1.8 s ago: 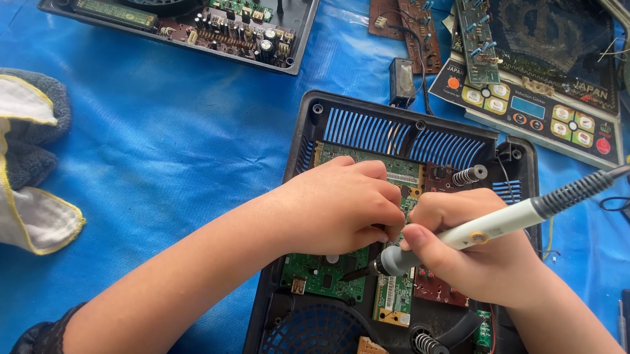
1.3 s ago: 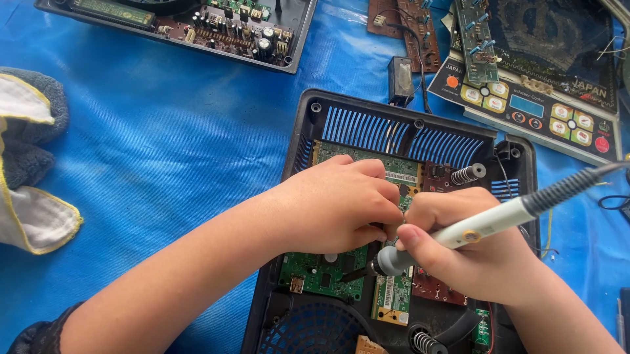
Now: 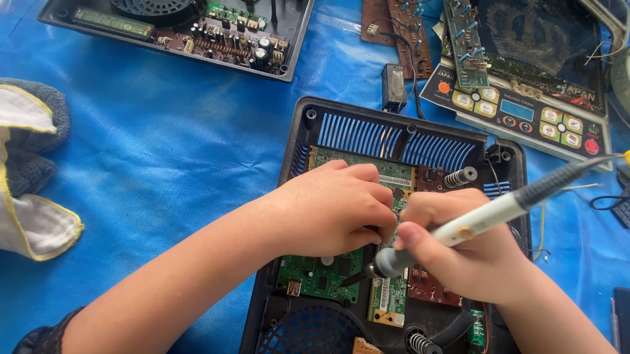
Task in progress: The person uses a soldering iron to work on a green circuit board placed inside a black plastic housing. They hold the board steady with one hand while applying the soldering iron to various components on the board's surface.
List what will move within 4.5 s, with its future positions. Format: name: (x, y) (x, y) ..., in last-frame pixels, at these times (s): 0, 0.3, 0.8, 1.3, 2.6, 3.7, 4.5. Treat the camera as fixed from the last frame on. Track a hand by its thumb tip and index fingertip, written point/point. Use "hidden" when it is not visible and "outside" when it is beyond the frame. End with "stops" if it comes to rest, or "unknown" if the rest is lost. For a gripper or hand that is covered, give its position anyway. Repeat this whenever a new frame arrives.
left hand: (381, 241)/(373, 241) (379, 240)/(375, 241) (377, 239)/(374, 244) (377, 238)/(371, 242) (367, 261)/(355, 247) stops
right hand: (399, 227)/(406, 251) (401, 222)/(407, 250) (405, 218)/(411, 249) (405, 221)/(409, 249) (402, 229)/(409, 256) (411, 222)/(414, 252) (406, 224)/(409, 253)

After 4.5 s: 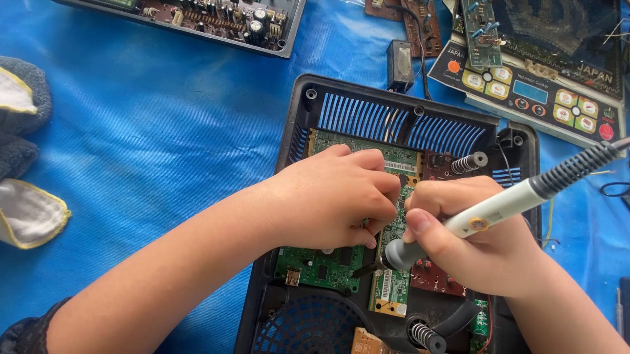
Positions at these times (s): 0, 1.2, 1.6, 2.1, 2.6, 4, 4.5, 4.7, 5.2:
white and grey soldering iron: (474, 220) (481, 220) (475, 227) (486, 226) (468, 228) (573, 279) (574, 281) (578, 279) (585, 294)
left hand: (369, 248)/(355, 236) (370, 249)/(355, 237) (368, 249)/(357, 235) (368, 247)/(356, 236) (367, 242)/(352, 236) (380, 214)/(384, 221) (380, 233)/(384, 230) (382, 238)/(384, 229) (378, 253)/(387, 226)
right hand: (412, 213)/(414, 243) (416, 212)/(421, 246) (408, 223)/(420, 252) (413, 218)/(415, 247) (403, 220)/(409, 247) (536, 253)/(516, 274) (548, 253)/(527, 274) (546, 254)/(526, 275) (548, 266)/(525, 285)

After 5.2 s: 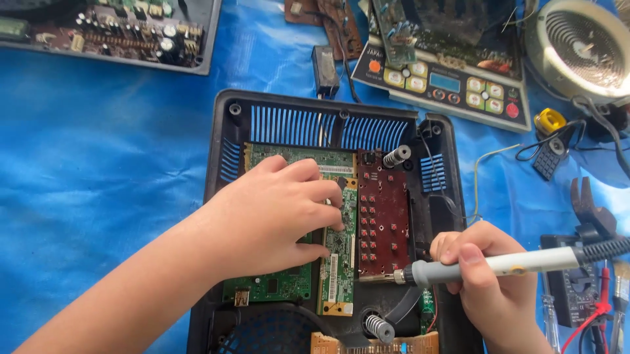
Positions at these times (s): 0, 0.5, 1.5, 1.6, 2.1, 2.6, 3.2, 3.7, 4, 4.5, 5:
white and grey soldering iron: (495, 265) (498, 276) (496, 278) (500, 280) (498, 281) (507, 286) (501, 286) (508, 292) stops
right hand: (465, 246)/(451, 265) (462, 255)/(450, 271) (464, 259)/(450, 275) (465, 258)/(450, 275) (466, 260)/(453, 276) (471, 262)/(459, 278) (468, 265)/(456, 280) stops

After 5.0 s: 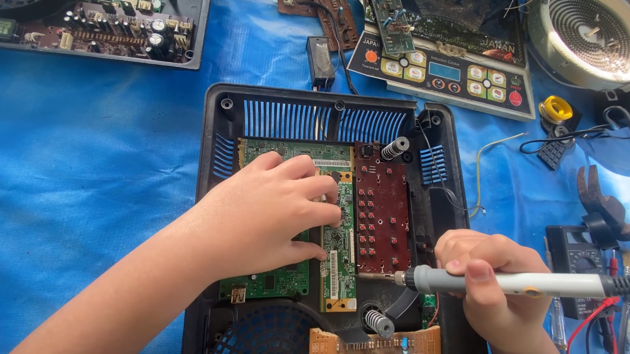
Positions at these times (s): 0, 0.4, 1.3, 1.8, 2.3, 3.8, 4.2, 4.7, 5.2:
white and grey soldering iron: (508, 283) (507, 283) (532, 269) (518, 271) (515, 246) (408, 172) (407, 175) (391, 192) (382, 198)
left hand: (322, 261)/(325, 228) (322, 261)/(325, 227) (322, 263)/(324, 229) (320, 261)/(324, 227) (321, 262)/(325, 228) (239, 154)/(271, 156) stops
right hand: (469, 261)/(458, 274) (468, 260)/(458, 276) (513, 236)/(492, 254) (494, 236)/(485, 254) (492, 220)/(484, 216) (371, 168)/(360, 164) (369, 172)/(359, 167) (352, 195)/(337, 180) (348, 203)/(332, 185)

